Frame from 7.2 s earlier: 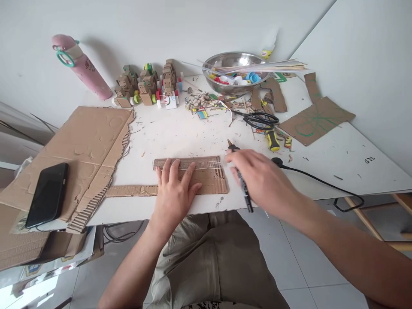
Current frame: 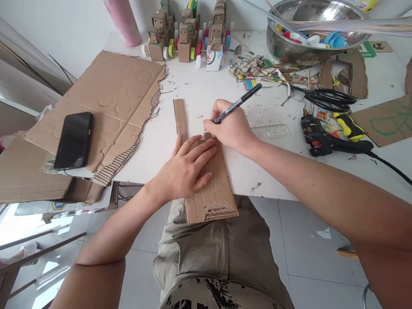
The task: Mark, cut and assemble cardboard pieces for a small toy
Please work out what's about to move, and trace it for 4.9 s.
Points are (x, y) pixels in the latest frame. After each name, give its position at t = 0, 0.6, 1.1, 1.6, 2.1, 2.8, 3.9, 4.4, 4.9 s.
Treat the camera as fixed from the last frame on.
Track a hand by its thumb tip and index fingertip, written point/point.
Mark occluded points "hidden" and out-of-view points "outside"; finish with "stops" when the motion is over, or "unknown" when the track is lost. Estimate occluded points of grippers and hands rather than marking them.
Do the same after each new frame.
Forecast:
cardboard piece with a long narrow strip: (208, 176) (208, 176) (208, 176) (208, 176) (208, 176) (207, 176) (260, 185) (240, 141) (213, 30)
clear plastic ruler: (252, 133) (252, 133) (252, 133) (243, 135) (240, 134) (261, 117) stops
black marker pen: (236, 105) (231, 108) (226, 106) (276, 143) (258, 151) (273, 253) (382, 216) (321, 126) (225, 131)
black hot glue gun: (327, 141) (327, 141) (327, 141) (327, 141) (327, 141) (327, 141) (327, 141) (327, 141) (317, 136)
left hand: (204, 171)/(216, 149) (204, 171)/(216, 149) (204, 170)/(216, 149) (201, 170)/(213, 150) (202, 169)/(209, 148) (204, 172)/(209, 138) (204, 145)/(183, 142) (214, 145)/(171, 153) (197, 81)/(178, 91)
right hand: (201, 124)/(208, 121) (204, 126)/(210, 122) (201, 129)/(208, 124) (232, 128)/(245, 132) (233, 140)/(249, 133) (235, 212)/(259, 220) (308, 164)/(344, 173) (288, 115)/(304, 111) (327, 121)/(303, 109)

